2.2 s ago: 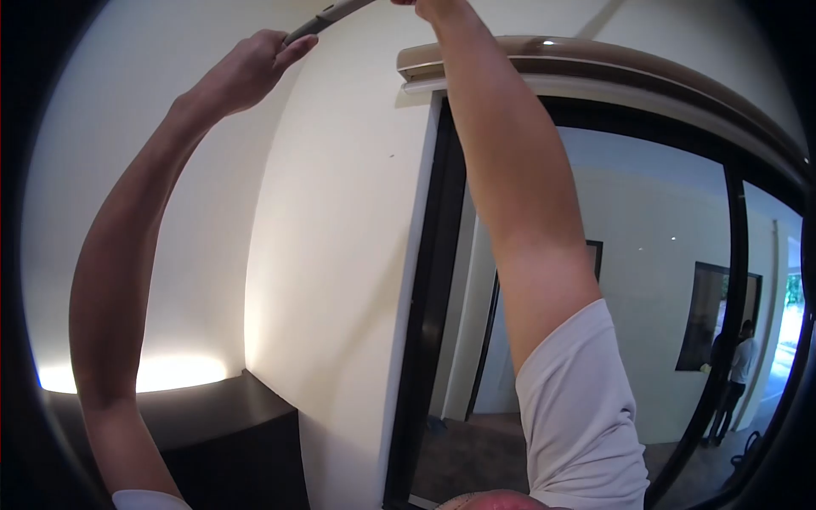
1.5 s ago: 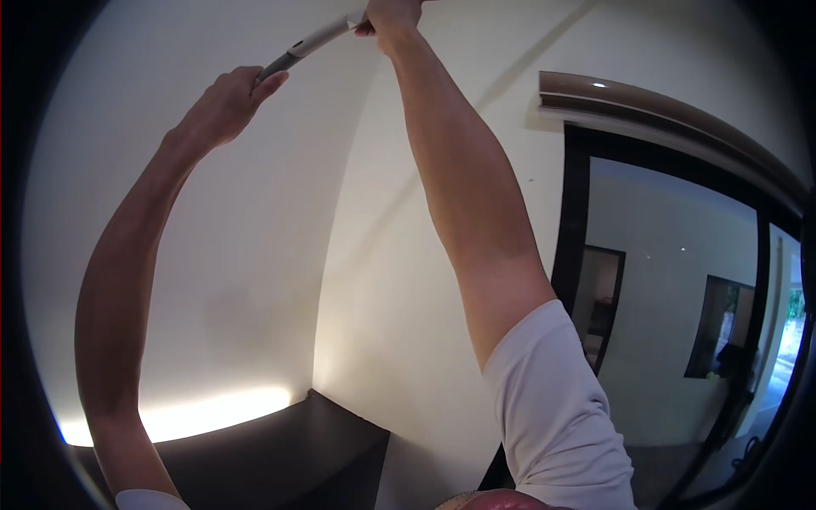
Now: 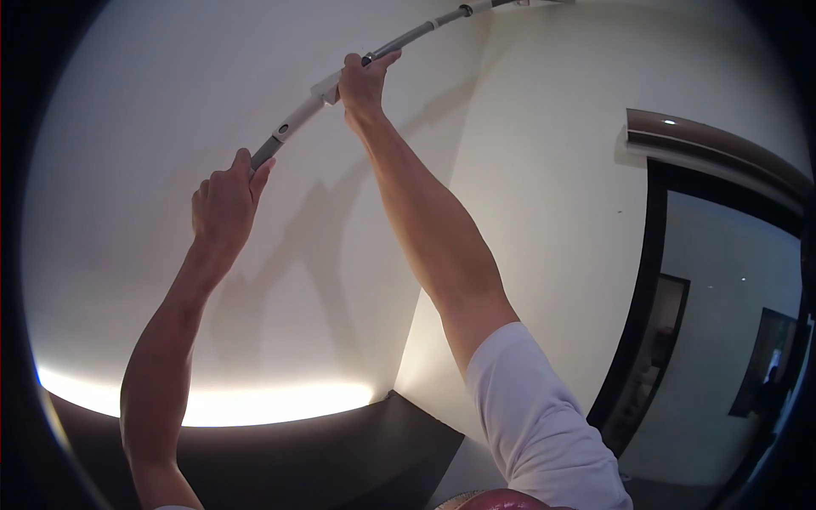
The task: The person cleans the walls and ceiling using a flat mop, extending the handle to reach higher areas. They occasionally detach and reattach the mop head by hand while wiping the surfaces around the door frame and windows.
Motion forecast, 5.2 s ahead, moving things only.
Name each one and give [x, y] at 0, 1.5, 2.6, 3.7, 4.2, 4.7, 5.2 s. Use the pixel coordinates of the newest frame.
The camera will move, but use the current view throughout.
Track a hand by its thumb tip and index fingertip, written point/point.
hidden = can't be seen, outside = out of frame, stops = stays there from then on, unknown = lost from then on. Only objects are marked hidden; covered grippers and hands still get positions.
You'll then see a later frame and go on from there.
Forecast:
flat mop with long gray and white handle: [428, 25] [405, 16] outside [432, 45] [441, 77] [432, 99] [430, 104]
left hand: [269, 159]/[243, 175] [257, 176]/[239, 184] [274, 215]/[260, 224] [326, 191]/[313, 204] [345, 193]/[331, 205] [341, 195]/[326, 207] [334, 196]/[318, 206]
right hand: [350, 59]/[400, 56] [338, 60]/[393, 46] [352, 75]/[434, 46] [396, 90]/[456, 76] [406, 116]/[453, 108] [392, 129]/[431, 124] [382, 132]/[418, 128]

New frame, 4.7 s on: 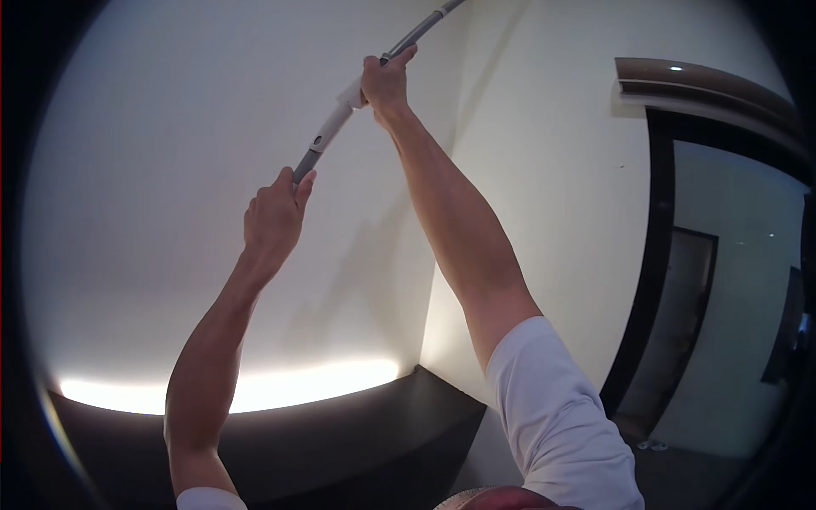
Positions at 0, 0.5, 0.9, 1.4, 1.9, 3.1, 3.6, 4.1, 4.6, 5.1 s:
flat mop with long gray and white handle: [440, 13] [427, 21] [424, 1] outside outside [454, 112] [503, 202] [527, 316] [537, 407] [537, 469]
left hand: [312, 169]/[290, 192] [302, 174]/[278, 195] [273, 150]/[238, 170] [269, 142]/[236, 147] [252, 134]/[236, 118] [403, 247]/[368, 267] [532, 171]/[503, 175] unknown
right hand: [369, 59]/[420, 49] [353, 66]/[397, 57] [342, 24]/[380, 18] [351, 2]/outside outside [411, 214]/[426, 173] [477, 318]/[486, 276] unknown

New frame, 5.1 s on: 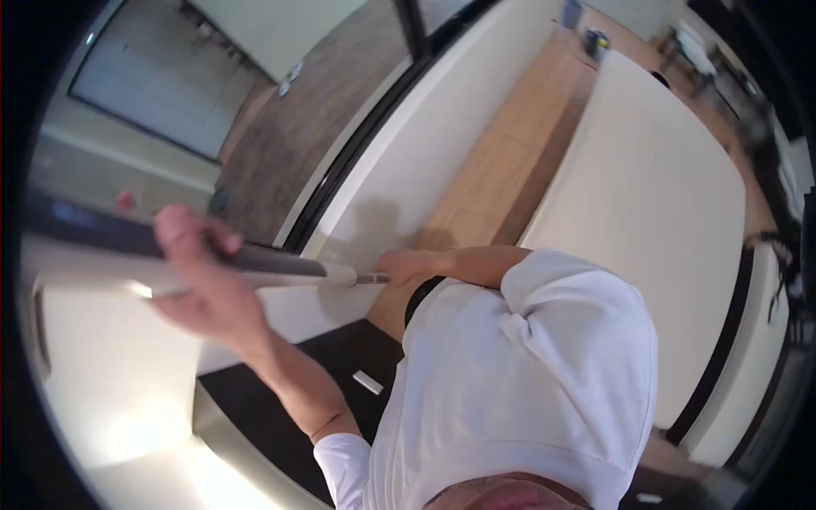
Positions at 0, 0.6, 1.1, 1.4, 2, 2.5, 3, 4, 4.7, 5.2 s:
flat mop with long gray and white handle: [334, 273] [474, 68] [520, 26] [513, 22] outside outside outside outside outside outside
left hand: [172, 207]/[147, 187] [504, 40]/[473, 12] [512, 15]/[512, 1] outside outside outside outside outside outside outside
right hand: [387, 279]/[372, 272] outside outside outside outside outside outside outside outside outside

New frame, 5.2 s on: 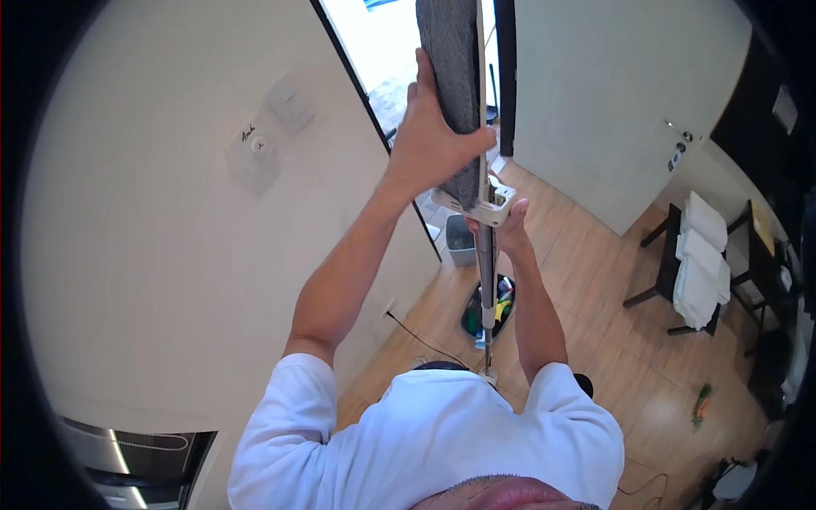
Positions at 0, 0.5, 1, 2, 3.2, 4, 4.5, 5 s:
flat mop with long gray and white handle: [487, 293] [460, 258] [485, 302] [518, 362] [529, 343] [526, 385] [516, 393] [523, 384]
left hand: [485, 127]/[414, 53] [347, 105]/[394, 131] [412, 223]/[459, 234] [496, 283]/[536, 286] [499, 218]/[522, 251] [514, 257]/[526, 275] [522, 242]/[533, 269] [535, 242]/[548, 259]
right hand: [532, 197]/[476, 171] [449, 270]/[442, 192] [514, 260]/[499, 243] [524, 326]/[549, 315] [559, 299]/[553, 286] [539, 277]/[532, 270] [555, 311]/[550, 324] [594, 396]/[592, 396]

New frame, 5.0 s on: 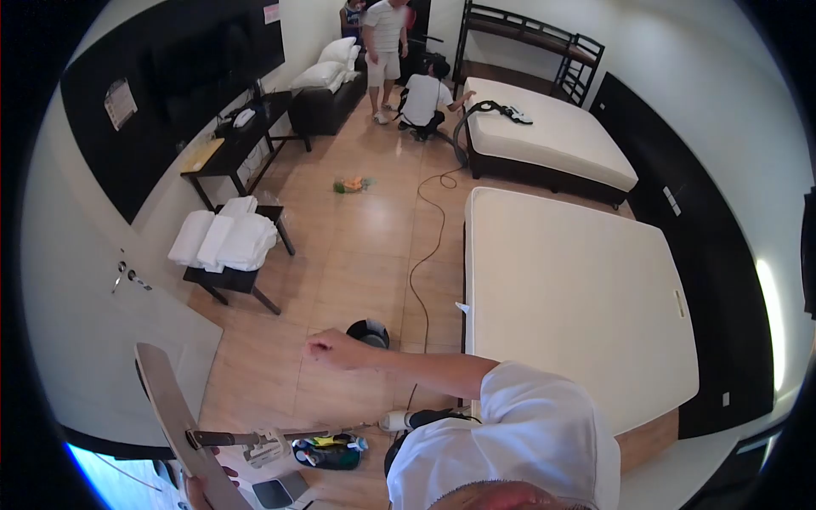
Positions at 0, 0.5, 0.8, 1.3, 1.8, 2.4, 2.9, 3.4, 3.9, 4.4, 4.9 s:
flat mop with long gray and white handle: [306, 433] [296, 414] [310, 422] [327, 448] [307, 441] [249, 461] [257, 453] [263, 462] outside hidden hidden
left hand: [185, 460]/[203, 442] [185, 478]/[190, 467] [170, 507]/[171, 505] outside unknown
right hand: [310, 353]/[311, 354] [351, 316]/[354, 318] [360, 329]/[364, 329] [369, 344]/[366, 338] [372, 342]/[373, 339] [190, 453]/[190, 447] [217, 450]/[212, 444] [319, 447]/[276, 442] outside unknown

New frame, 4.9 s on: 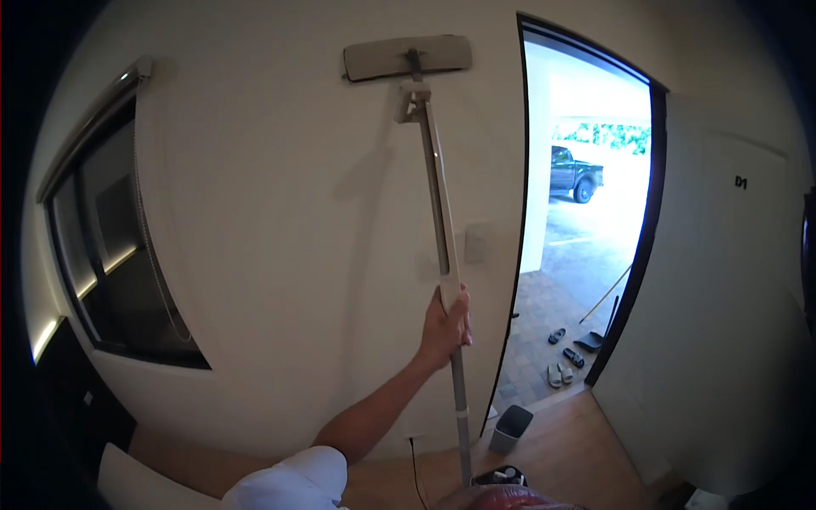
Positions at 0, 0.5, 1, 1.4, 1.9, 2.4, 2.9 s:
flat mop with long gray and white handle: [453, 319] [469, 334] [473, 358] [478, 276] [485, 43] outside [488, 6]
left hand: [465, 291]/[464, 287] [495, 270]/[483, 261] [531, 389]/[510, 385] [521, 363]/[499, 338] [524, 108]/[516, 84] outside [519, 54]/[506, 30]
right hand: [453, 493]/[460, 477] outside outside outside [530, 369]/[533, 336] [527, 119]/[508, 119] [543, 285]/[524, 264]

